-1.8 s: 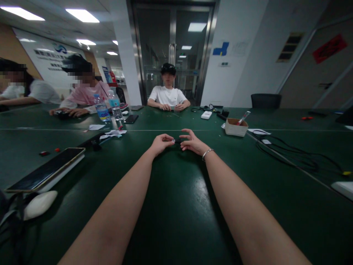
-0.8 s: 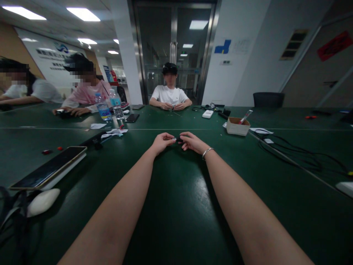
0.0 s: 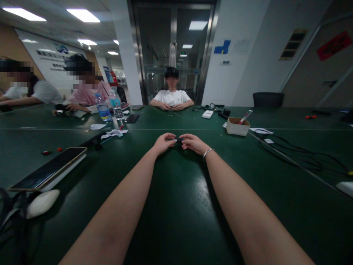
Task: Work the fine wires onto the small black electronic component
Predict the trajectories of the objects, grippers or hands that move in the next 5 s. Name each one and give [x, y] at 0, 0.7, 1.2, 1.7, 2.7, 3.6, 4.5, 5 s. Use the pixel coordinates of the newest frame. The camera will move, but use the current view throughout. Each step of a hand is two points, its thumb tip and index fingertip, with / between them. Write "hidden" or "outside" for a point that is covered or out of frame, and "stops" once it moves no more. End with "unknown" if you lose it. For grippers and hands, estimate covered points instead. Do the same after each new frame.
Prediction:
left hand: [178, 141]/[176, 138] [176, 138]/[176, 139] [176, 138]/[176, 138] [176, 138]/[173, 136] [177, 139]/[175, 138] [177, 138]/[174, 143] stops

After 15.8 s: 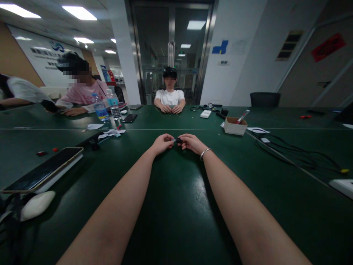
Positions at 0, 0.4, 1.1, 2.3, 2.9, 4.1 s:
left hand: [175, 142]/[174, 139] [175, 140]/[174, 139] [176, 143]/[174, 140] [173, 136]/[172, 142] [172, 135]/[171, 144] [169, 133]/[167, 140]

